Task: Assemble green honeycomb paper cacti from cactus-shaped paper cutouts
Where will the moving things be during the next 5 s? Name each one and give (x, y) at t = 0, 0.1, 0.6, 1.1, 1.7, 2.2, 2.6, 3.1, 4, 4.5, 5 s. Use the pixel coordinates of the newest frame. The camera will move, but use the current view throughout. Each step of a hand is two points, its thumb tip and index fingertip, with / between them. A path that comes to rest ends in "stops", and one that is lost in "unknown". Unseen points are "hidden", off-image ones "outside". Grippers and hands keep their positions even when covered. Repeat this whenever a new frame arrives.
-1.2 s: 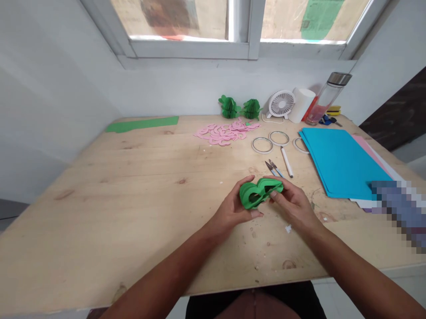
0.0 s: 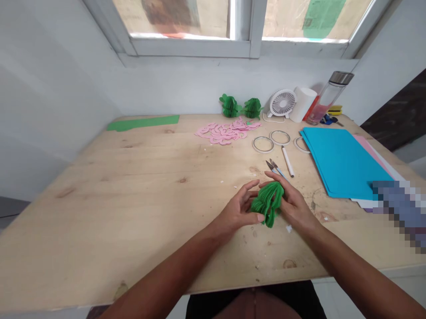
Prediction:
green honeycomb paper cactus: (268, 203) (267, 202) (266, 201) (263, 201) (262, 204) (261, 204) (262, 204) (256, 193) (266, 205) (267, 209) (267, 210)
left hand: (265, 220)/(260, 183) (265, 219)/(259, 182) (266, 218)/(259, 186) (259, 212)/(255, 197) (253, 201)/(253, 202) (251, 202)/(254, 203) (251, 204)/(252, 209) (243, 195)/(244, 198) (250, 207)/(255, 208) (252, 210)/(256, 212) (251, 210)/(256, 213)
right hand: (271, 194)/(266, 174) (272, 195)/(268, 172) (271, 199)/(264, 175) (270, 202)/(260, 176) (271, 210)/(261, 176) (270, 210)/(261, 176) (270, 209)/(262, 175) (277, 192)/(275, 181) (273, 196)/(268, 181) (273, 199)/(262, 191) (274, 207)/(261, 186)

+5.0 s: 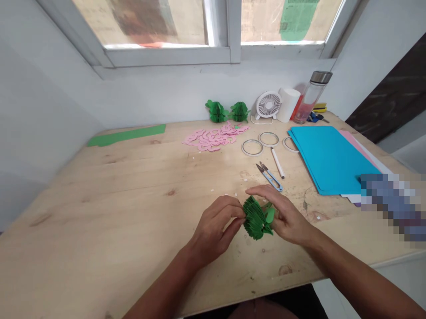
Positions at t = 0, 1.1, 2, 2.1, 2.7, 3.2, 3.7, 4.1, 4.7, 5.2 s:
green honeycomb paper cactus: (257, 218) (251, 216) (246, 206) (245, 205) (246, 199) (247, 198) (248, 198) (247, 195) (243, 193) (243, 192)
left hand: (241, 220)/(245, 223) (238, 214)/(241, 215) (230, 203)/(230, 204) (229, 202)/(229, 202) (234, 198)/(231, 200) (237, 199)/(234, 200) (223, 201)/(224, 197) (257, 224)/(262, 207) (256, 218)/(257, 198) (254, 211)/(259, 203)
right hand: (265, 213)/(248, 194) (257, 212)/(257, 207) (261, 205)/(262, 200) (261, 204)/(263, 200) (262, 198)/(263, 197) (265, 197)/(263, 199) (267, 197)/(264, 199) (266, 197)/(263, 199) (260, 202)/(253, 203) (258, 208)/(248, 198)

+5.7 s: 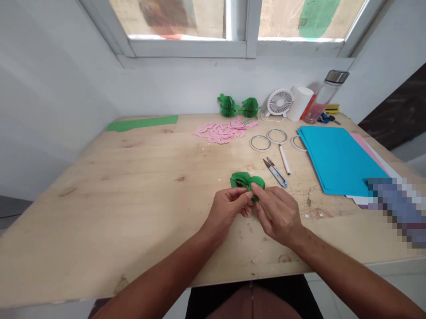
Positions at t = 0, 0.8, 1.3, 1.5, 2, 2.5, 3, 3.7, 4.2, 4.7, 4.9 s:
green honeycomb paper cactus: (248, 183) (246, 189) (246, 189) (245, 190) (246, 190) (247, 190) (245, 190) (243, 170) (238, 174) (236, 173) (235, 172)
blue-handled thread snips: (275, 172) (275, 172) (275, 172) (275, 172) (275, 172) (276, 167) (261, 142) (279, 155) (296, 181) (278, 196) (298, 188)
thin white tape roll: (260, 143) (260, 143) (260, 143) (260, 143) (260, 143) (260, 143) (256, 142) (263, 147) (260, 161) (252, 171) (257, 170)
white marker pen: (284, 159) (284, 159) (284, 159) (284, 159) (279, 149) (285, 154) stops
left hand: (256, 195)/(256, 198) (247, 194)/(247, 202) (244, 196)/(245, 202) (244, 196)/(245, 203) (244, 196)/(245, 205) (245, 196)/(246, 203) (243, 195)/(243, 204) (242, 175)/(240, 182) (231, 177)/(232, 175) (250, 165)/(250, 162) (249, 169)/(251, 164)
right hand: (259, 206)/(253, 184) (279, 189)/(274, 174) (292, 164)/(290, 160) (286, 161)/(287, 156) (281, 154)/(280, 150) (270, 160)/(273, 163) (255, 151)/(262, 152) (266, 160)/(271, 163) (267, 179)/(270, 183) (259, 193)/(260, 190) (269, 181)/(271, 168)

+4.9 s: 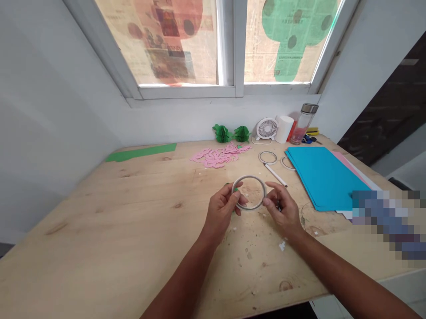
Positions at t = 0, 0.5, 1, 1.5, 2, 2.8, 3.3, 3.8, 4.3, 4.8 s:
blue-handled thread snips: (279, 207) (281, 203) (281, 204) (280, 201) (281, 200) (282, 202) (282, 204) (280, 205) (266, 197) (263, 197)
thin white tape roll: (249, 192) (251, 197) (250, 207) (250, 209) (254, 210) (260, 223) (259, 227) (258, 235) (254, 223) (247, 225)
left hand: (242, 192)/(244, 187) (243, 196)/(243, 186) (243, 200)/(246, 191) (253, 203)/(253, 216) (253, 203)/(256, 216) (267, 214)/(265, 212) (269, 216)/(263, 213) (272, 221)/(265, 225) (257, 206)/(256, 210) (254, 206)/(254, 211)
right hand: (262, 202)/(263, 189) (263, 202)/(260, 202) (262, 204)/(258, 205) (263, 202)/(260, 203) (265, 197)/(260, 203) (266, 202)/(258, 208) (264, 207)/(256, 205) (270, 210)/(258, 200) (260, 197)/(257, 196) (263, 200)/(254, 203)

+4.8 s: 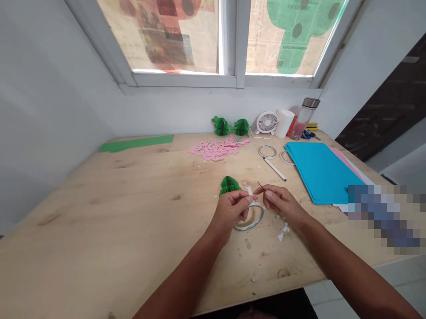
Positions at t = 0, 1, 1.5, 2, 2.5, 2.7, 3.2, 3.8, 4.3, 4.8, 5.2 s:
blue-handled thread snips: (264, 190) (261, 200) (262, 194) (260, 200) (260, 199) (265, 197) (263, 201) (263, 199) (262, 201) (262, 199) (268, 197)
thin white tape roll: (248, 216) (244, 225) (244, 225) (243, 224) (244, 224) (244, 223) (244, 222) (244, 221) (241, 217) (242, 217) (247, 219)
left hand: (256, 197)/(255, 203) (255, 207)/(258, 211) (254, 206)/(256, 211) (254, 204)/(253, 213) (254, 205)/(254, 213) (254, 205)/(254, 213) (254, 205)/(253, 213) (254, 204)/(253, 212) (250, 200)/(250, 205) (251, 200)/(250, 206) (255, 205)/(255, 211)
right hand: (264, 192)/(254, 195) (260, 203)/(258, 213) (261, 199)/(260, 207) (258, 206)/(256, 211) (258, 204)/(258, 211) (258, 202)/(258, 208) (255, 208)/(257, 212) (256, 204)/(257, 209) (256, 206)/(254, 209) (257, 204)/(255, 208) (256, 202)/(260, 206)

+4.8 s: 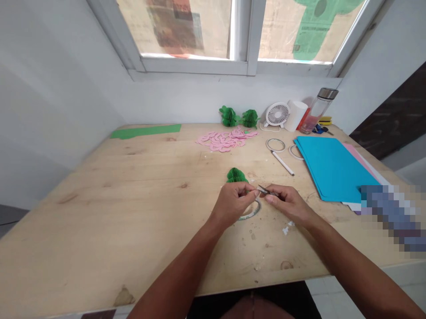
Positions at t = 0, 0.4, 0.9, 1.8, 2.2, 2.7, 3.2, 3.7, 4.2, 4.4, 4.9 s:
blue-handled thread snips: (270, 192) (276, 191) (284, 189) (279, 189) (279, 193) (271, 190) (272, 190) (269, 189) (270, 189) (271, 189) (275, 190)
thin white tape roll: (248, 209) (254, 211) (264, 204) (257, 214) (255, 208) (256, 200) (256, 194) stops
left hand: (259, 193)/(258, 199) (263, 198)/(262, 204) (270, 198)/(269, 196) (273, 202)/(264, 205) (265, 196)/(261, 201) (261, 195)/(260, 199) (259, 190)/(257, 195) stops
right hand: (265, 197)/(262, 201) (264, 195)/(267, 199) (270, 193)/(273, 197) (273, 195)/(266, 192) (279, 186)/(267, 193) (269, 194)/(263, 198) (268, 196)/(260, 191) (269, 195)/(257, 189) (268, 194)/(258, 188) stops

